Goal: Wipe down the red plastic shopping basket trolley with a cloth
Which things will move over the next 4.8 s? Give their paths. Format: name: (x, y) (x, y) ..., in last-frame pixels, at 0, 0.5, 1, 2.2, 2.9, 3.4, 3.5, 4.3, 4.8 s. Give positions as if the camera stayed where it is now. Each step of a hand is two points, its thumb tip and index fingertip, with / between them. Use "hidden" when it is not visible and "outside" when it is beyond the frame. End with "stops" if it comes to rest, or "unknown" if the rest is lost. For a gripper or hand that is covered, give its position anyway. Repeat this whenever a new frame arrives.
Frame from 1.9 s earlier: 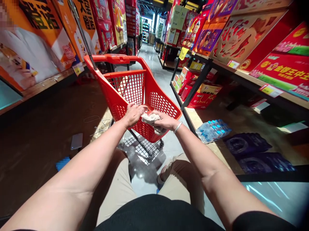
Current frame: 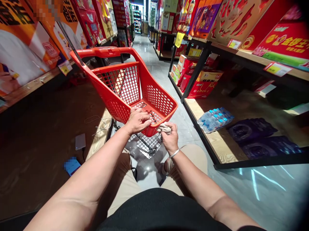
red plastic shopping trolley: (131, 94) (135, 91) (137, 90) (129, 94) stops
white cloth: (165, 128) (162, 123) (153, 122) (159, 109) (158, 111) (155, 128) (144, 126) (156, 129) (145, 117)
left hand: (152, 121)/(145, 125) (152, 116)/(145, 121) (137, 111)/(140, 111) (125, 117)/(132, 112) (127, 117)/(134, 109) (125, 117)/(132, 110) (125, 117)/(132, 110) (123, 118)/(130, 111) (124, 120)/(131, 111)
right hand: (161, 132)/(163, 126) (160, 132)/(158, 125) (150, 128)/(142, 127) (159, 117)/(152, 112) (159, 118)/(153, 113) (149, 134)/(142, 134) (143, 133)/(135, 132) (156, 132)/(150, 131) (149, 123)/(141, 116)

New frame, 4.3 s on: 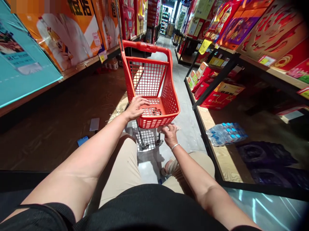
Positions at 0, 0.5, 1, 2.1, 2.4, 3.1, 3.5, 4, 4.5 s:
white cloth: (168, 128) (163, 114) (175, 112) (167, 122) (164, 124) (161, 115) (165, 103) (167, 95) (158, 117)
left hand: (142, 111)/(149, 106) (142, 112)/(150, 106) (141, 112)/(149, 106) (148, 120)/(154, 113) (149, 120)/(155, 114) (139, 119)/(142, 116) (138, 119)/(140, 115) (142, 122)/(145, 118) (139, 121)/(143, 118)
right hand: (167, 131)/(161, 129) (165, 121)/(159, 113) (178, 115)/(171, 113) (165, 125)/(160, 123) (162, 128)/(156, 127) (162, 121)/(156, 119) (166, 107)/(160, 104) (171, 100)/(165, 94) (157, 124)/(155, 118)

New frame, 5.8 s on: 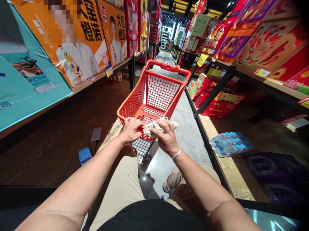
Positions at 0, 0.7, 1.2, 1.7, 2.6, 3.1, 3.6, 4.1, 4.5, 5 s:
red plastic shopping trolley: (154, 105) (153, 106) (158, 106) (162, 106) (164, 105) (163, 105) (163, 104) (165, 105) stops
white cloth: (154, 128) (161, 119) (161, 119) (161, 132) (157, 115) (181, 104) (153, 116) (161, 116) (159, 121) (162, 130)
left hand: (140, 132)/(143, 129) (144, 129)/(142, 129) (142, 122)/(137, 127) (142, 121)/(143, 124) (142, 121)/(146, 114) (138, 120)/(142, 113) (144, 123)/(147, 115) (140, 129)/(147, 118) stops
right hand: (157, 134)/(151, 131) (159, 121)/(157, 121) (163, 126)/(159, 119) (163, 134)/(158, 130) (156, 121)/(154, 120) (180, 107)/(177, 104) (161, 121)/(152, 115) (160, 125)/(156, 119) (159, 126)/(155, 122) (161, 132)/(157, 131)

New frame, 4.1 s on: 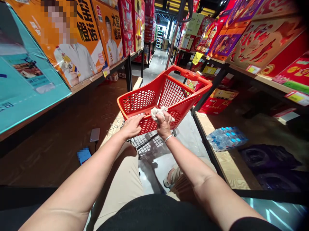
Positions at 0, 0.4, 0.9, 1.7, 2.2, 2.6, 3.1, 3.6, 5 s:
red plastic shopping trolley: (162, 103) (162, 102) (163, 103) (165, 105) stops
white cloth: (159, 114) (157, 118) (160, 128) (174, 111) (173, 119) (167, 136) (172, 111) (210, 98) (178, 131)
left hand: (139, 127)/(145, 116) (139, 128)/(145, 116) (137, 127)/(143, 116) (138, 124)/(141, 117) (138, 123)/(140, 117) (140, 119)/(140, 117) (153, 120)/(153, 112) (155, 120)/(153, 114) (150, 119)/(150, 112)
right hand: (158, 123)/(154, 117) (157, 123)/(154, 119) (160, 129)/(155, 129) (173, 120)/(170, 113) (173, 125)/(170, 119) (171, 141)/(164, 136) (173, 120)/(168, 110) (209, 107)/(206, 96) (179, 136)/(174, 130)

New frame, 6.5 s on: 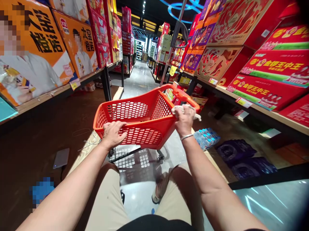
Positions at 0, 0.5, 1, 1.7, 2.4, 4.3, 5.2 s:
white cloth: (181, 110) (186, 108) (165, 121) (158, 143) (157, 133) (190, 113) (183, 119)
left hand: (126, 131)/(126, 125) (124, 124)/(125, 124) (147, 123)/(148, 117) (145, 124)/(146, 118) (142, 124)/(144, 119) (144, 121)/(142, 120) (161, 127)/(161, 118)
right hand: (179, 117)/(175, 110) (184, 111)/(180, 110) (165, 129)/(161, 125) (162, 147)/(155, 146) (160, 138)/(155, 136) (194, 116)/(187, 113) (185, 132)/(179, 124)

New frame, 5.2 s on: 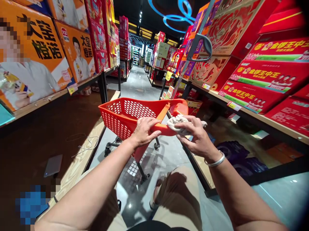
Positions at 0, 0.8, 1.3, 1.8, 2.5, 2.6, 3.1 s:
red plastic shopping trolley: (142, 122) (140, 120) (139, 120) (141, 120) (148, 124) (148, 123) (150, 123)
white cloth: (179, 123) (168, 101) (152, 123) (156, 125) (163, 130) (166, 126) (172, 135)
left hand: (158, 131)/(158, 122) (154, 135)/(154, 125) (151, 137)/(143, 120) (149, 138)/(146, 128) (144, 139)/(141, 129) (144, 139)/(141, 129) (146, 137)/(143, 128)
right hand: (180, 134)/(175, 127) (164, 109)/(165, 108) (155, 127)/(149, 127) unknown

